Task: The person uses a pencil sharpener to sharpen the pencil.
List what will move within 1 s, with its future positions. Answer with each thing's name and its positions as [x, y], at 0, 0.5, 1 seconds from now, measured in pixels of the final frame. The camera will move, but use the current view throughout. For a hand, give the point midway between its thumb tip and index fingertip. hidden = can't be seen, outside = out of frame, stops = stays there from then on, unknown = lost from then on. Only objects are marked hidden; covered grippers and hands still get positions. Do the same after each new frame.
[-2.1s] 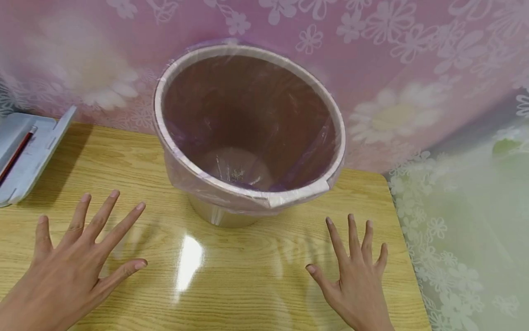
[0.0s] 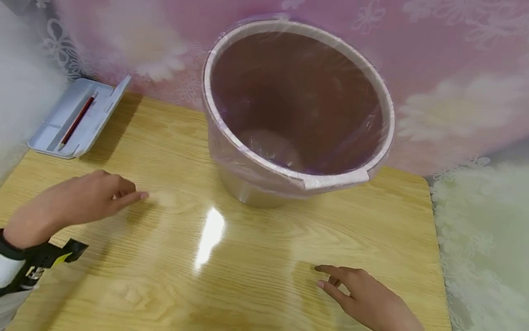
left hand: [147, 202] [71, 124] [60, 135]

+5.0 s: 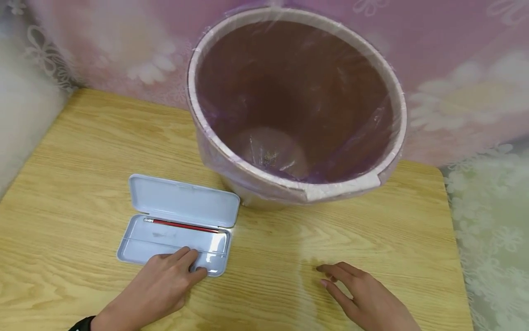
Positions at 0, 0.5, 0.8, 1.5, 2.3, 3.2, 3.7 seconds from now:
red pencil: [184, 225] [195, 229] stops
left hand: [194, 275] [193, 274] [194, 271] [205, 256] [187, 228] [198, 230] unknown
right hand: [321, 275] [322, 277] [322, 278] [325, 279] [333, 263] unknown

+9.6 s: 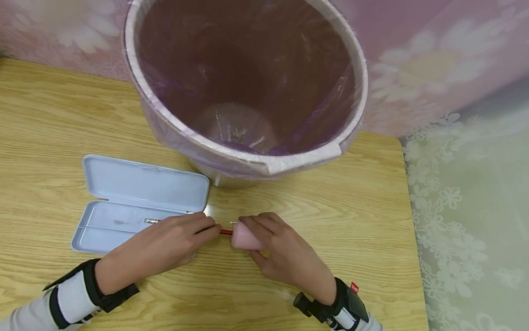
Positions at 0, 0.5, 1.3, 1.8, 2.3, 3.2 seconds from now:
red pencil: [197, 228] [208, 230] [207, 230] [206, 230] [204, 227] hidden
left hand: [211, 234] [226, 236] [218, 240] [217, 239] [249, 235] unknown

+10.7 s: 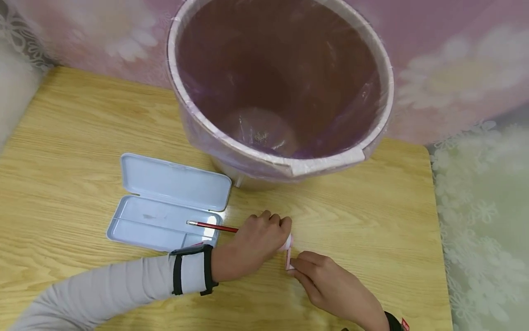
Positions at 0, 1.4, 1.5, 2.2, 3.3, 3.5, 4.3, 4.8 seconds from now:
right hand: [291, 274] [292, 245] [291, 250] [301, 225] [302, 267] [304, 258] [291, 241] [290, 267]

